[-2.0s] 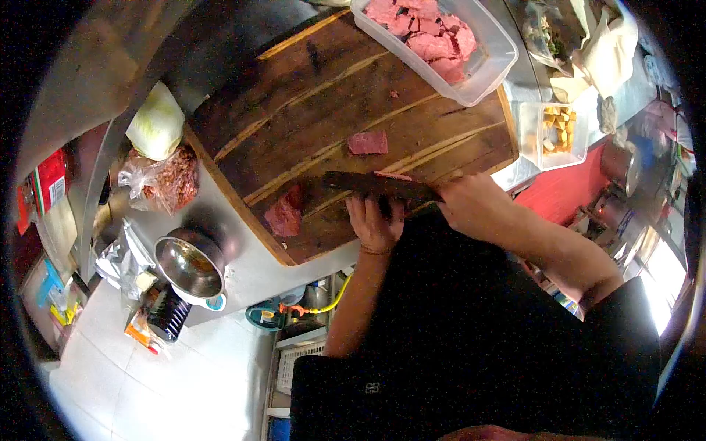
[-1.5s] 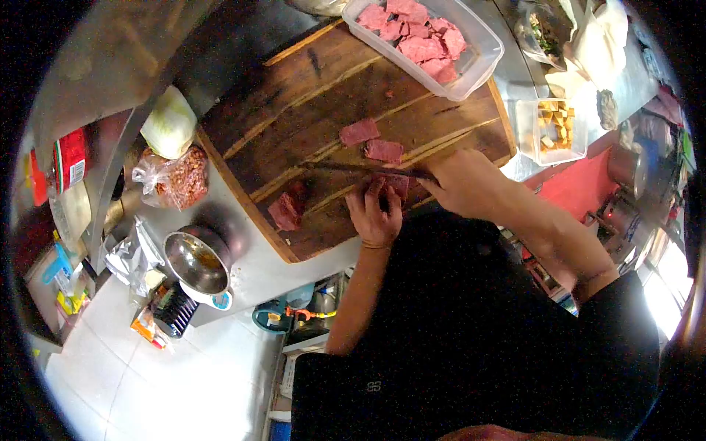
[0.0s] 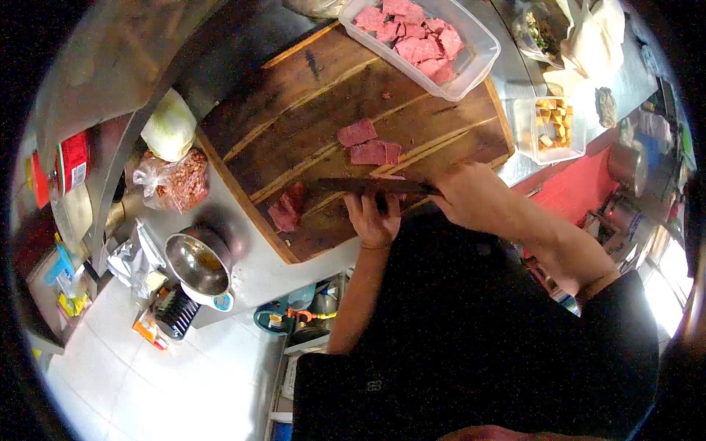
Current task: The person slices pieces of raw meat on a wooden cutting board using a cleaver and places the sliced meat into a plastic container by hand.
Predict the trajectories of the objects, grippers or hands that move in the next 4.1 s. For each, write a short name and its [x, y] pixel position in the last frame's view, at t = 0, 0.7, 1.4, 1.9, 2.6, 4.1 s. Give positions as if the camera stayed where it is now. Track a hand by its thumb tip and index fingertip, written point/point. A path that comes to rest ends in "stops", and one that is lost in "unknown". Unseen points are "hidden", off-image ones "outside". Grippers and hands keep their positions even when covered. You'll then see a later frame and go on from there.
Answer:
cleaver: [379, 185] [393, 187] [388, 188] [403, 194] [362, 182] [346, 170]
right hand: [433, 195]/[434, 181] [447, 204]/[447, 191] [444, 206]/[444, 191] [460, 213]/[454, 194] [413, 194]/[418, 185] [398, 184]/[403, 172]

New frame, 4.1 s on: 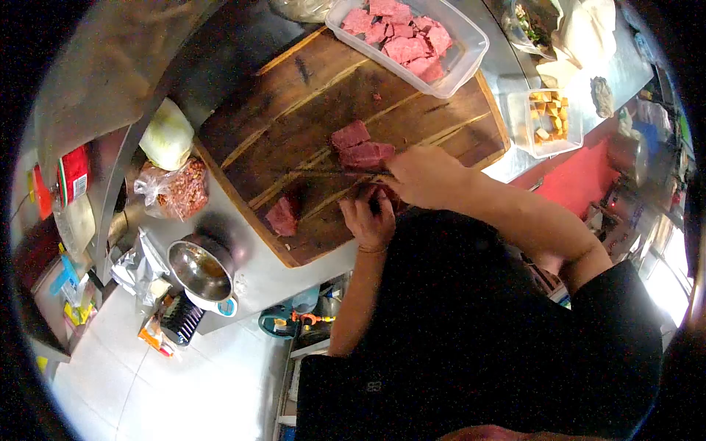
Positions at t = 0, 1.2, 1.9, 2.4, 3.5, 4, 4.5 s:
cleaver: [340, 172] [341, 176] [394, 196] [342, 183] [482, 146] [491, 147] [487, 143]
pile of raw meat slices: [361, 147] [361, 147] [361, 147] [361, 147] [378, 167] [384, 179] [350, 136]
left hand: [379, 193]/[371, 186] [377, 195]/[370, 189] [381, 196]/[367, 185] [377, 194]/[369, 193] [395, 189]/[384, 145] [407, 185]/[398, 184] [344, 144]/[342, 129]
right hand: [392, 184]/[398, 171] [391, 189]/[398, 176] [448, 209]/[449, 194] [393, 190]/[403, 186] [499, 187]/[498, 183] [503, 185]/[504, 191] [501, 180]/[501, 186]

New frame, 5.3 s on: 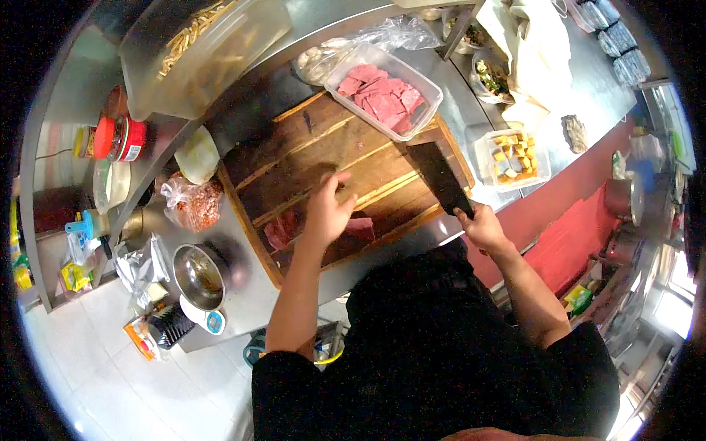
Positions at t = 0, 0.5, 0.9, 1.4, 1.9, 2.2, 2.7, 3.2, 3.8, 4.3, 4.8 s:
cleaver: [442, 180] [426, 189] [431, 185] [390, 202] [371, 215] [369, 215] [374, 217] [367, 218] [369, 215] [339, 212] [360, 216]
left hand: [353, 196]/[347, 177] [349, 237]/[343, 214] [359, 229]/[359, 212] [367, 220]/[362, 210] [366, 226]/[358, 217] [369, 229]/[358, 214] [370, 233]/[358, 219] [370, 229]/[356, 217] [370, 231]/[364, 220] [369, 228]/[361, 219] [366, 236]/[358, 223]
right hand: [457, 212]/[460, 213] [452, 213]/[453, 204] [451, 212]/[454, 204] [421, 223]/[422, 215] [415, 223]/[414, 214] [414, 223]/[408, 212] [418, 222]/[412, 212] [414, 224]/[408, 212] [416, 223]/[418, 216] [384, 221]/[388, 214] [402, 222]/[405, 213]

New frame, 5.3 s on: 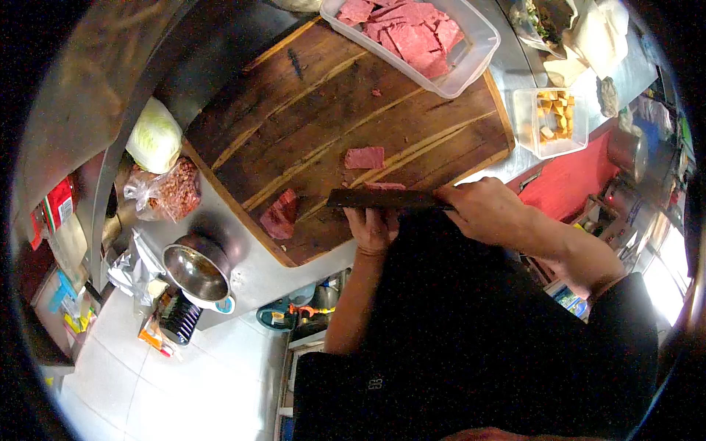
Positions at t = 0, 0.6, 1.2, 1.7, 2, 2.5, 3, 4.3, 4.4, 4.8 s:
cleaver: [389, 198] [339, 176] [394, 202] [355, 194] [368, 189] [390, 206] [388, 204] [393, 199] [394, 193] [401, 203]
right hand: [452, 212]/[446, 196] [395, 188]/[402, 176] [455, 216]/[449, 197] [408, 202]/[410, 189] [422, 200]/[425, 186] [454, 219]/[449, 201] [451, 215]/[445, 198] [449, 212]/[454, 200] [450, 207]/[455, 194] [451, 214]/[458, 200]

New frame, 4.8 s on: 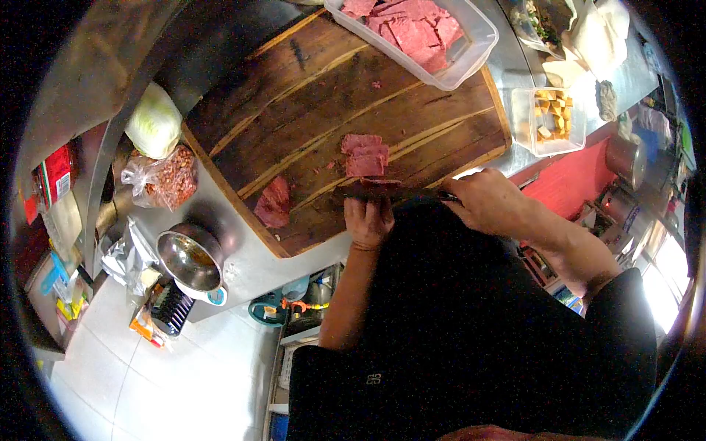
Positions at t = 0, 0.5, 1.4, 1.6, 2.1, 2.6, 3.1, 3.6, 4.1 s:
right hand: [447, 205]/[454, 192] [449, 201]/[450, 189] [453, 210]/[446, 191] [453, 210]/[445, 187] [455, 212]/[449, 192] [454, 210]/[450, 192] [443, 208]/[441, 193] stops

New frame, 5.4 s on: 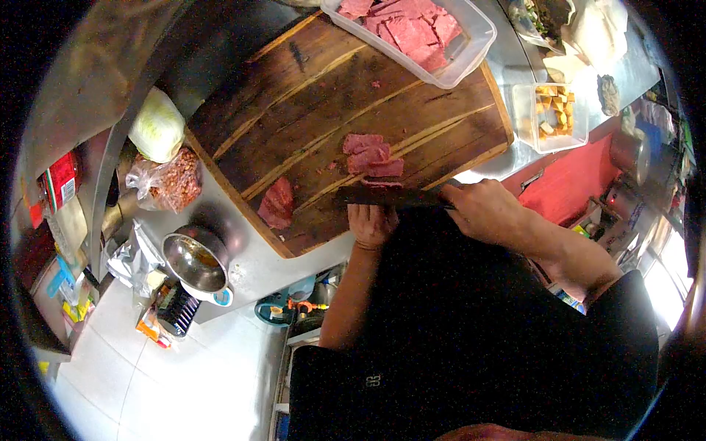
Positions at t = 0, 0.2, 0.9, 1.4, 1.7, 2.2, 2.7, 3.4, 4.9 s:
cleaver: [395, 196] [393, 196] [366, 170] [401, 189] [397, 187] [409, 153] [413, 160] [508, 39] [474, 153]
pile of raw meat slices: [371, 157] [371, 157] [371, 157] [371, 157] [371, 157] [371, 157] [377, 154] [439, 28] [435, 46]
left hand: [388, 197]/[378, 183] [388, 195]/[378, 181] [385, 194]/[382, 192] [384, 195]/[381, 195] [384, 196]/[379, 199] [377, 197]/[369, 189] [409, 159]/[360, 138] [463, 26]/outside [486, 153]/[448, 104]
right hand: [449, 209]/[450, 193] [448, 208]/[446, 193] [412, 193]/[424, 180] [442, 208]/[450, 198] [438, 207]/[445, 197] [442, 194]/[453, 197] [430, 194]/[434, 197] [525, 94]/[532, 113] [484, 190]/[479, 200]

